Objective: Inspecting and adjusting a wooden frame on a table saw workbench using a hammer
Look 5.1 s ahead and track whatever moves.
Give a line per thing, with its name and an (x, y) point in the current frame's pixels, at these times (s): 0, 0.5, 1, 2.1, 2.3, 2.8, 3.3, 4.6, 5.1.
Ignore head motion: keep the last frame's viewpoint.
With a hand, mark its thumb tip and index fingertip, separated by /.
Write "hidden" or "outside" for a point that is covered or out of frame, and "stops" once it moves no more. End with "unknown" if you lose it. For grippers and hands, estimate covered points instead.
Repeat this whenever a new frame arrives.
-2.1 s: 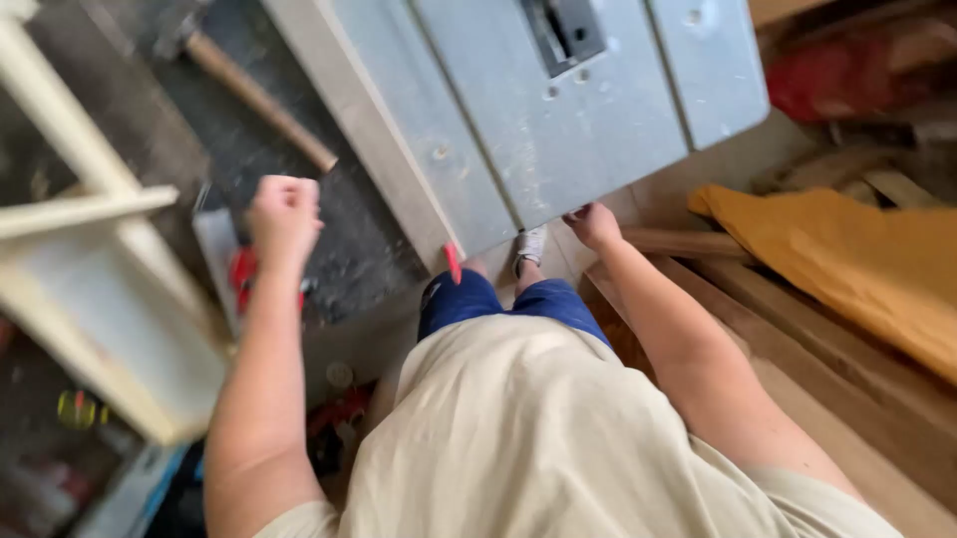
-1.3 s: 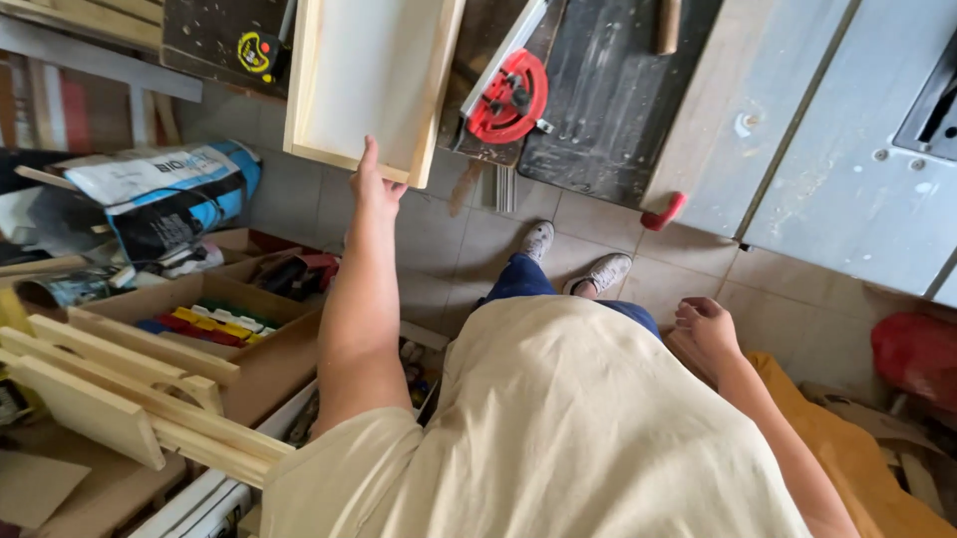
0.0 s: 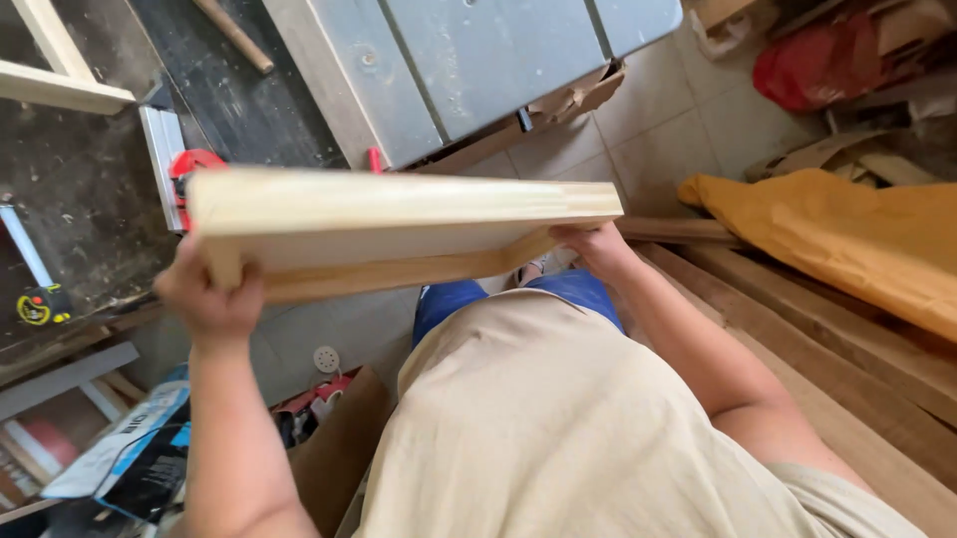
shallow wooden tray frame with white bottom: (404, 239) (513, 160) (469, 161) (468, 107) (466, 107) (459, 80) (447, 56) (418, 5) outside
left hand: (246, 256)/(220, 232) (399, 149)/(393, 105) (496, 312)/(498, 265) (496, 266)/(489, 247) (499, 264)/(488, 247) (493, 242)/(479, 229) (485, 225)/(470, 212) (463, 182)/(447, 152) (448, 161)/(442, 112)
right hand: (552, 232)/(553, 214) (584, 269)/(588, 251) (549, 269)/(555, 263) (551, 245)/(522, 211) (535, 257)/(499, 220) (529, 226)/(490, 211) (519, 216)/(483, 194) (501, 166)/(464, 149) (488, 151)/(451, 132)

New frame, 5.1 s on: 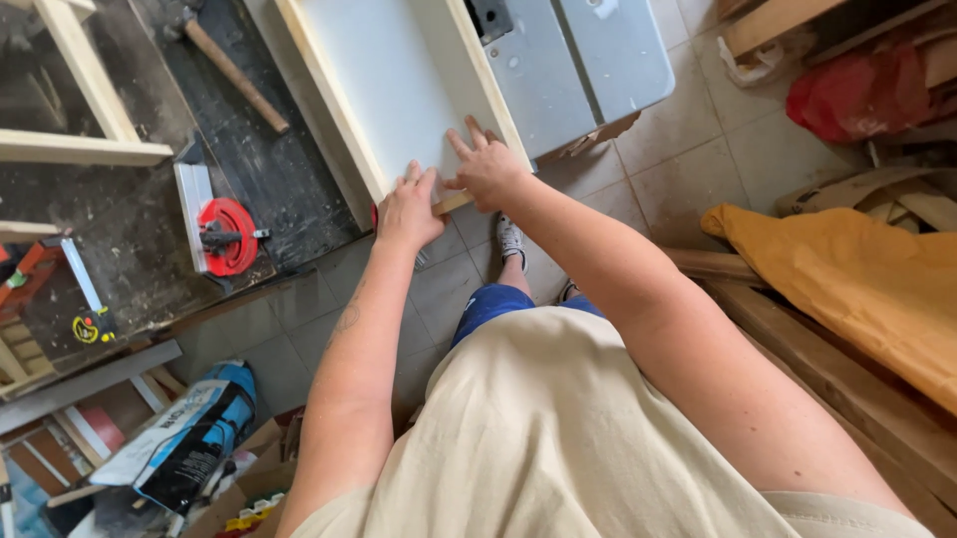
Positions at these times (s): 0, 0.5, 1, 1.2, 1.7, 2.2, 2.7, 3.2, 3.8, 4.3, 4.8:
shallow wooden tray frame with white bottom: (392, 67) (383, 47) (380, 32) (376, 22) outside outside outside outside outside outside outside
left hand: (438, 219)/(433, 172) (434, 194)/(423, 147) (438, 173)/(413, 128) (435, 166)/(411, 120) (425, 132)/(400, 85) (413, 104)/(387, 55) (397, 77)/(375, 29) (390, 57)/(368, 9) (377, 23)/outside outside outside
right hand: (480, 204)/(446, 186) (468, 188)/(434, 165) (476, 212)/(461, 199) (548, 173)/(554, 123) (561, 179)/(573, 108) (561, 183)/(574, 107) (562, 192)/(575, 109) (562, 191)/(574, 108) (562, 190)/(575, 109) (558, 180)/(574, 104) (560, 178)/(574, 101)

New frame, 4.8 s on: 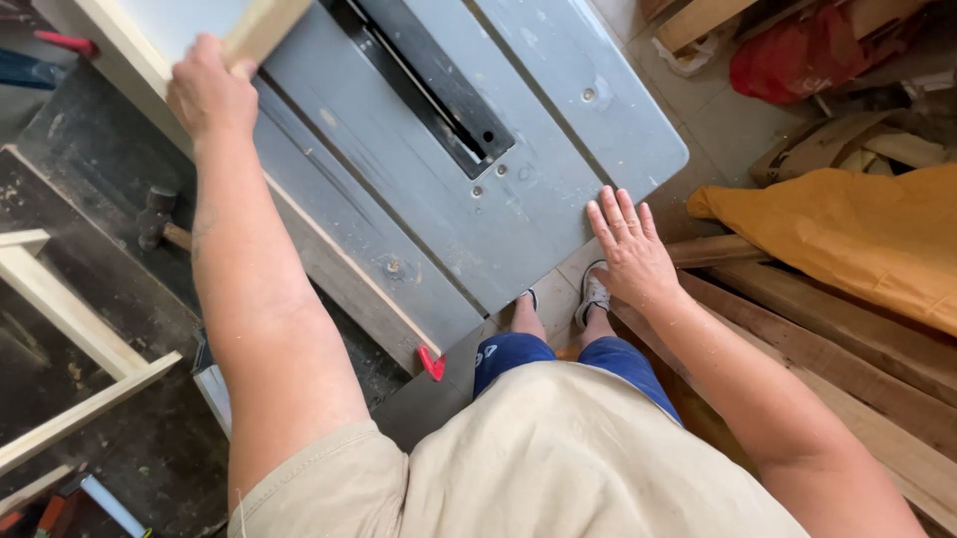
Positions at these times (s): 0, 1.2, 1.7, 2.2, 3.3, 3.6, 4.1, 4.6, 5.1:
shallow wooden tray frame with white bottom: (172, 15) outside (825, 503) (856, 287) (707, 251) (705, 279) (742, 287) (743, 283) (736, 308)
hammer with wooden handle: (179, 238) (179, 238) (179, 238) (179, 238) (350, 418) (381, 477) (421, 473) (409, 477) (403, 472)
left hand: (243, 63)/(221, 61) outside outside outside/(760, 499) (392, 449)/(365, 431) (431, 495)/(395, 486) (464, 491)/(429, 474) (451, 493)/(420, 474) (443, 487)/(411, 465)
right hand: (591, 272)/(589, 203) outside outside/(867, 289) outside (817, 281)/(832, 284) (812, 321)/(811, 273) (856, 323)/(850, 289) (856, 324)/(859, 293) (840, 354)/(844, 323)

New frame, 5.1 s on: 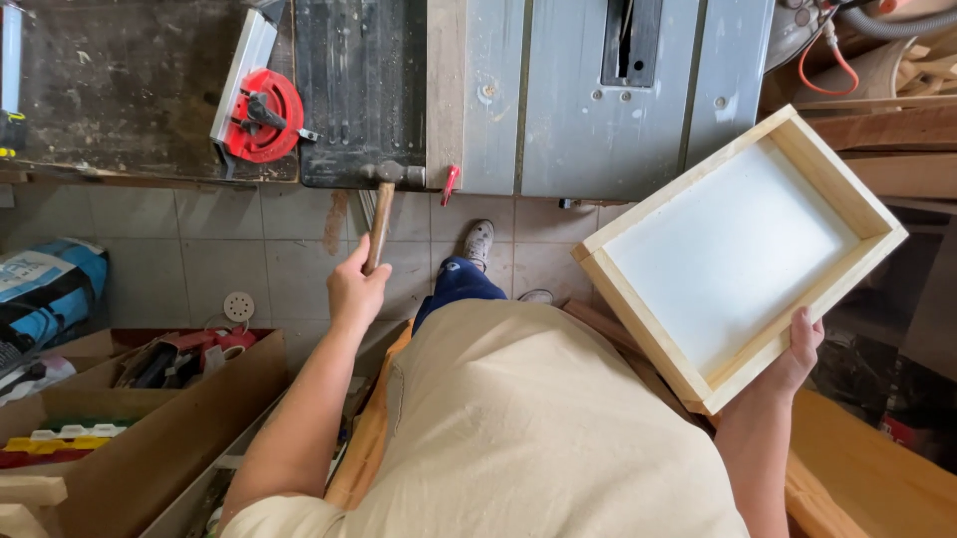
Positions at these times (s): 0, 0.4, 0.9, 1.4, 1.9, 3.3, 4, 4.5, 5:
shallow wooden tray frame with white bottom: (739, 259) (712, 261) (689, 270) (690, 281) (685, 260) (556, 235) (543, 199) (556, 174) (556, 165)
hammer with wooden handle: (381, 214) (346, 135) (348, 55) outside outside (335, 22) stops
left hand: (384, 269)/(365, 237) (360, 189)/(334, 163) (358, 108)/(334, 81) outside outside (518, 350)/(549, 325) (490, 320)/(514, 279) (498, 294)/(517, 252) (495, 288)/(513, 244)
right hand: (794, 312)/(797, 309) (766, 311)/(780, 300) (755, 318)/(772, 303) (744, 323)/(763, 322) (736, 306)/(762, 305) (611, 252)/(623, 218) (551, 327)/(539, 306) (569, 313)/(546, 294) (570, 308)/(544, 288)

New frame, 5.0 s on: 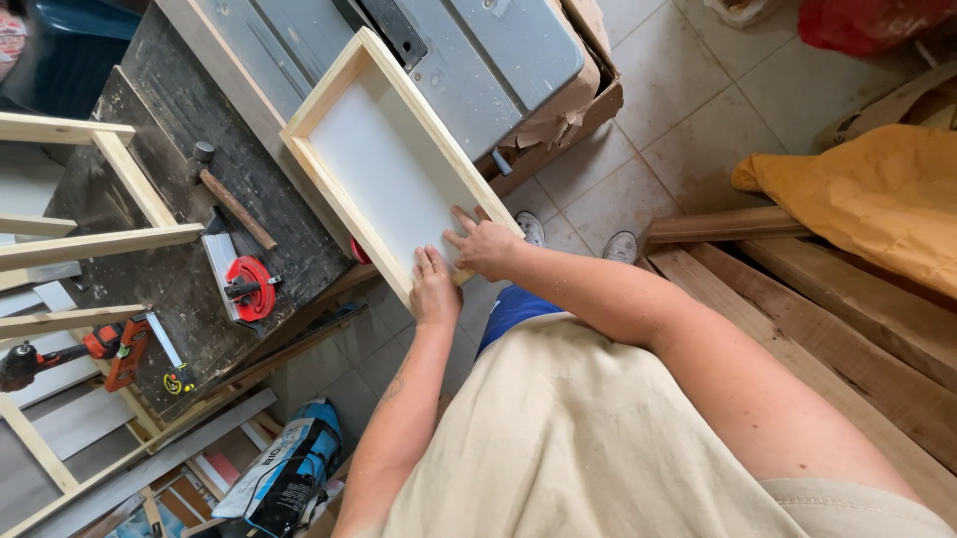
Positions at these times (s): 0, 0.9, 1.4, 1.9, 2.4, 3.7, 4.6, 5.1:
shallow wooden tray frame with white bottom: (395, 172) (390, 167) (389, 166) (388, 168) (390, 184) (388, 164) (381, 158) (376, 152)
left hand: (449, 288)/(428, 247) (445, 283)/(424, 243) (441, 277)/(422, 240) (440, 275)/(424, 242) (441, 281)/(428, 255) (445, 282)/(421, 239) (435, 272)/(417, 234) (435, 271)/(415, 231)
right hand: (489, 269)/(460, 267) (488, 266)/(456, 263) (488, 264)/(454, 263) (490, 266)/(456, 264) (494, 278)/(461, 277) (485, 262)/(455, 263) (482, 258)/(449, 259) (480, 259)/(445, 255)

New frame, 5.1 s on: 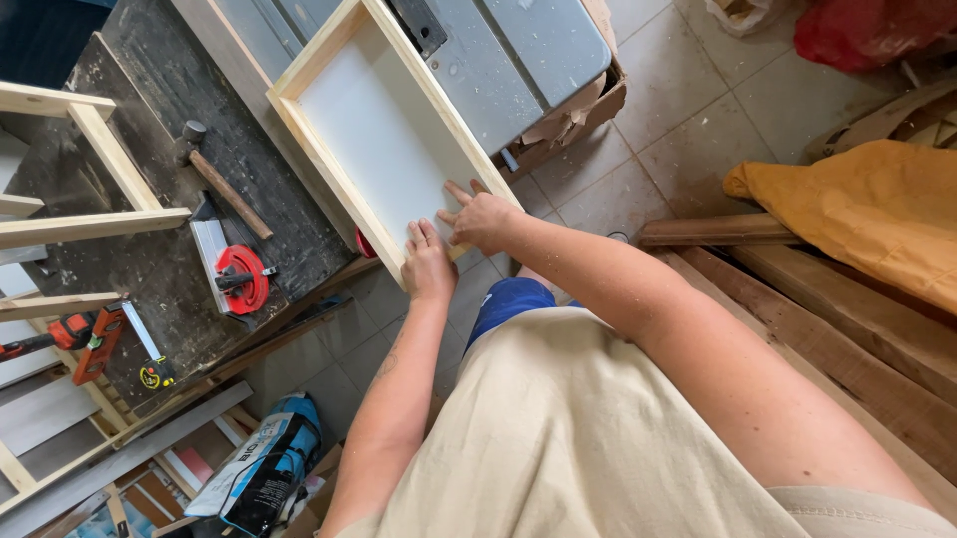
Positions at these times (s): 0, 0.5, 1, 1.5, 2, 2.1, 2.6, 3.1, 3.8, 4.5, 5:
shallow wooden tray frame with white bottom: (386, 134) (382, 128) (377, 121) (373, 114) (367, 105) (365, 103) (354, 101) (347, 85) (335, 67) (327, 54) (328, 77)
left hand: (440, 262)/(422, 219) (436, 254)/(418, 213) (431, 246)/(414, 208) (427, 238)/(410, 201) (421, 231)/(405, 194) (420, 229)/(404, 193) (412, 217)/(396, 185) (424, 217)/(393, 178) (416, 202)/(388, 160) (396, 189)/(378, 147) (394, 171)/(365, 137)
right hand: (490, 251)/(454, 246) (485, 239)/(450, 239) (482, 231)/(447, 234) (479, 225)/(443, 226) (474, 221)/(439, 219) (473, 221)/(438, 218) (467, 213)/(423, 202) (457, 203)/(419, 191) (433, 196)/(398, 173) (401, 169)/(389, 152) (470, 145)/(454, 125)

